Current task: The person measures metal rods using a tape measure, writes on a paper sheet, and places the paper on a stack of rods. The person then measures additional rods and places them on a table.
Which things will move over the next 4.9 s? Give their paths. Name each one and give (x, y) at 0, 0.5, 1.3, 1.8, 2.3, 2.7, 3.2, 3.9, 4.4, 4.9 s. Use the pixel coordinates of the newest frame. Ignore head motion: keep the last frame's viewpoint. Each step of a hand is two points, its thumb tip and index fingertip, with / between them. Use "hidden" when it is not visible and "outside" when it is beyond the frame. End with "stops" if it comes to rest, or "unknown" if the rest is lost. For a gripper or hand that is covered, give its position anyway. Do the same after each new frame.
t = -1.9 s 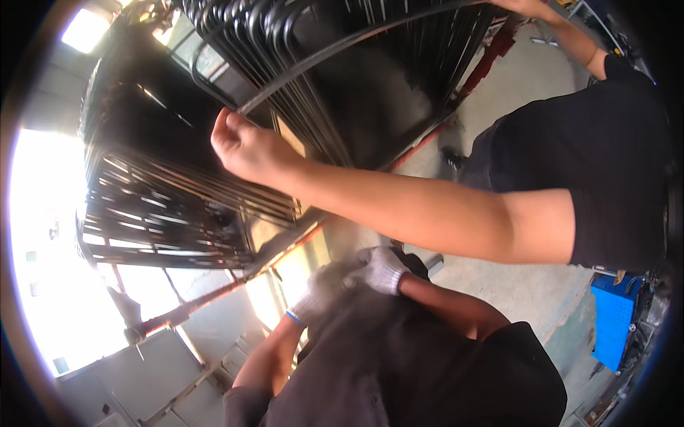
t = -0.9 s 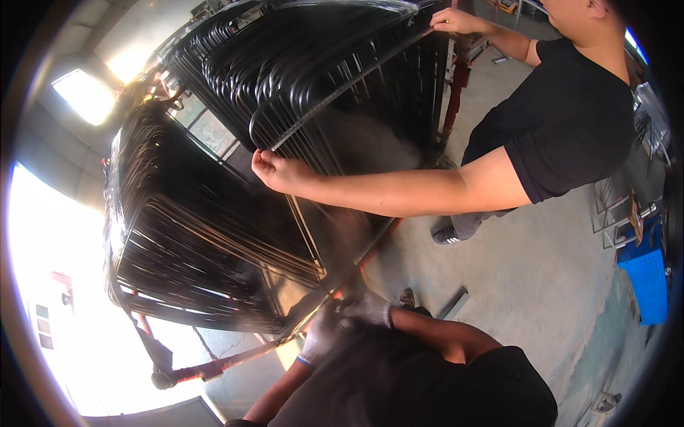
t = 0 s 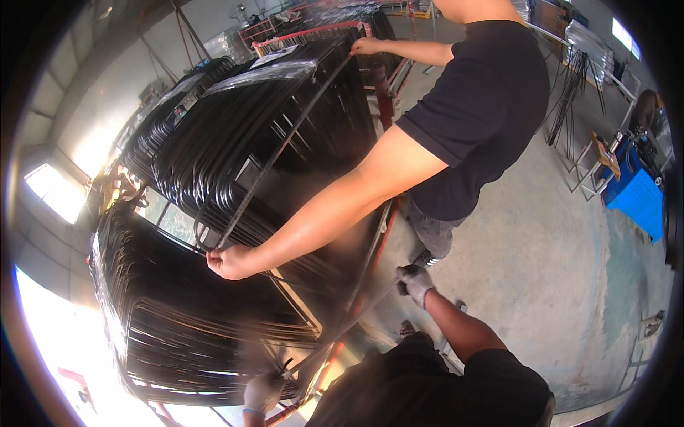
green and black tape measure: (278, 384) (218, 372) (90, 391) (124, 409) (170, 396) (192, 334) (193, 290) (197, 286) (197, 292) (180, 293)
left hand: (281, 379)/(280, 380) (227, 377)/(223, 377) (101, 384)/(93, 373) (122, 412)/(121, 407) (174, 397)/(176, 392) (186, 337)/(190, 339) (186, 293)/(188, 295) (188, 289)/(192, 292) (188, 292)/(192, 296) (182, 296)/(183, 296)
right hand: (396, 268)/(397, 273) (443, 285)/(453, 275) (331, 277)/(336, 273) (306, 268)/(315, 265) (290, 277)/(297, 274) (283, 272)/(297, 269) (286, 260)/(301, 257) (287, 257)/(303, 255) (289, 252)/(304, 249) (291, 248)/(304, 244)

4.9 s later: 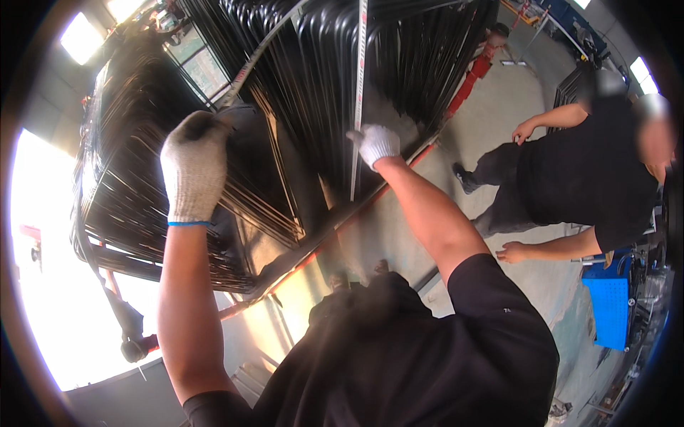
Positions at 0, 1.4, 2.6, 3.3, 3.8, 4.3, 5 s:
green and black tape measure: (203, 126) (213, 115) (212, 135) (363, 129) (327, 212) hidden hidden
left hand: (223, 122)/(220, 124) (235, 102)/(234, 113) (237, 120)/(233, 131) (386, 142)/(376, 124) (341, 203)/(345, 204) (403, 165)/(403, 165) (431, 178)/(430, 178)
right hand: (350, 133)/(361, 135) (372, 118)/(382, 121) (386, 119)/(392, 122) (412, 151)/(411, 145) outside outside outside

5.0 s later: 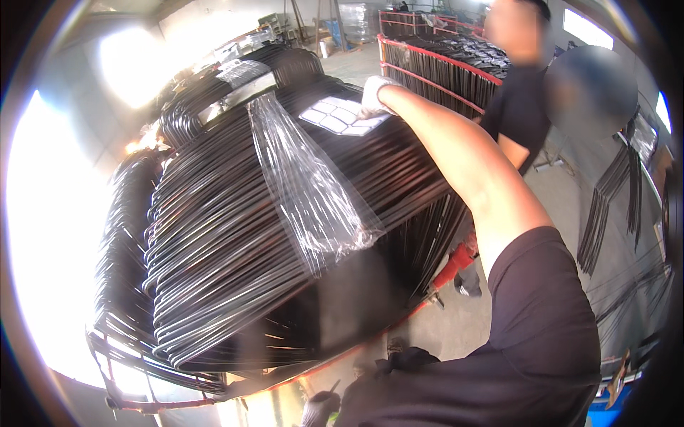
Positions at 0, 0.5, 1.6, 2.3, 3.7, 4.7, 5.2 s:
green and black tape measure: hidden hidden hidden (380, 368) (593, 370) (616, 379) (609, 377)
white sheet of blue-bordered labels: (342, 115) (331, 120) (324, 117) (460, 320) (590, 408) hidden (627, 358)
left hand: (336, 401)/(339, 399) (321, 397)/(323, 395) (308, 387)/(312, 386) (395, 363)/(400, 350) (596, 375)/(593, 374) (623, 367)/(616, 378) (619, 362)/(609, 367)
right hand: (359, 119)/(371, 106) (339, 120)/(364, 105) (337, 119)/(350, 112) (450, 334)/(464, 341) (588, 421)/(585, 425) unknown

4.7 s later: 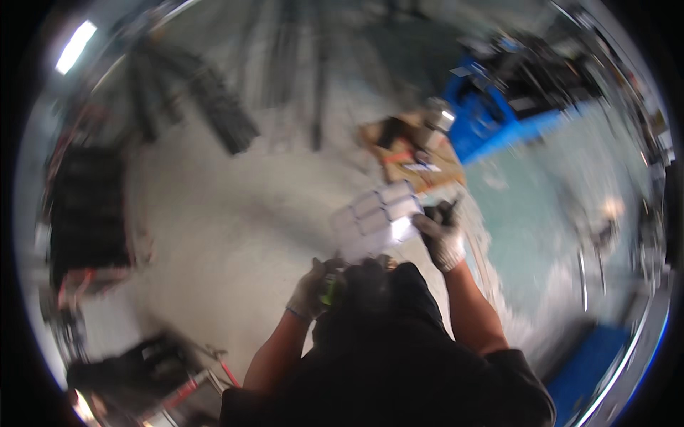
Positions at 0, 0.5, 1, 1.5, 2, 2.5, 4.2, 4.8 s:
green and black tape measure: (330, 286) (301, 314) (199, 330) (149, 332) (116, 325) (99, 321) (101, 380) (111, 404)
white sheet of blue-bordered labels: (376, 219) (293, 260) (175, 296) (134, 312) (107, 312) (91, 313) (92, 376) (103, 400)
black marker pen: (452, 210) (329, 201) (164, 247) (127, 258) (97, 286) (82, 296) (86, 367) (98, 394)
left hand: (318, 258)/(341, 266) (282, 289)/(293, 290) (184, 319)/(206, 317) (138, 323)/(145, 324) (111, 318)/(116, 318) (94, 318)/(98, 319) (100, 380)/(101, 379) (106, 400)/(107, 400)
right hand: (415, 215)/(435, 221) (319, 229)/(332, 216) (171, 272)/(173, 257) (126, 267)/(133, 264) (98, 289)/(98, 290) (83, 298)/(82, 297) (88, 370)/(87, 369) (100, 395)/(99, 395)

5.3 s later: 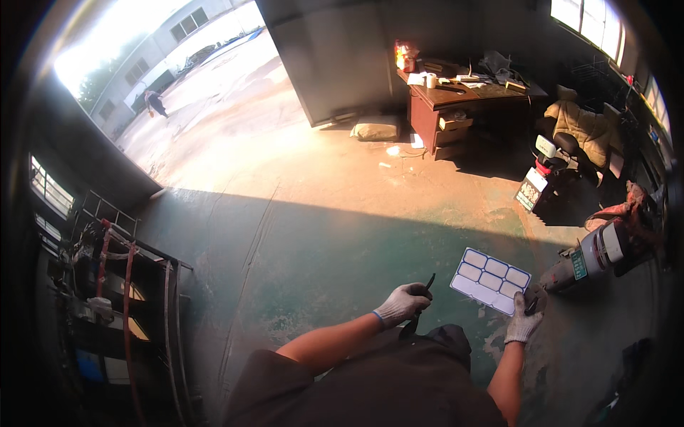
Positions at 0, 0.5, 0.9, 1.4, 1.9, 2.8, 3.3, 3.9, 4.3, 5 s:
green and black tape measure: (417, 298) (440, 157) (436, 106) hidden hidden hidden hidden hidden hidden hidden
white sheet of blue-bordered labels: (489, 282) (475, 138) (459, 98) (456, 86) (454, 92) (460, 92) stops
black marker pen: (533, 303) (508, 138) (477, 91) (434, 78) (465, 94) stops
left hand: (426, 300)/(427, 299) (448, 158)/(447, 158) (441, 107)/(440, 108) (446, 96)/(447, 95) (442, 94)/(443, 92) (452, 105)/(454, 102) stops
right hand: (518, 293)/(530, 285) (496, 140)/(500, 132) (472, 93)/(471, 89) (442, 83)/(439, 83) (466, 98)/(461, 93) (458, 92)/(458, 91) stops

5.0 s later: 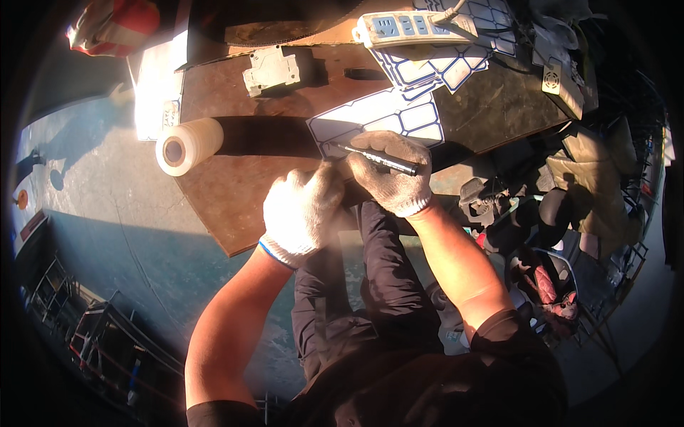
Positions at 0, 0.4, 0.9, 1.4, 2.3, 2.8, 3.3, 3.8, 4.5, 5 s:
black marker pen: (381, 159) (382, 161) (384, 159) (388, 163) (394, 165) (398, 163) (400, 160) (383, 174) (387, 175) (394, 171)
right hand: (355, 155)/(360, 144) (355, 155)/(360, 145) (357, 155)/(363, 145) (360, 155)/(366, 145) (364, 151)/(371, 143) (369, 150)/(376, 142) (371, 149)/(379, 141) (359, 168)/(366, 159) (360, 165)/(368, 155) (364, 160)/(372, 153)

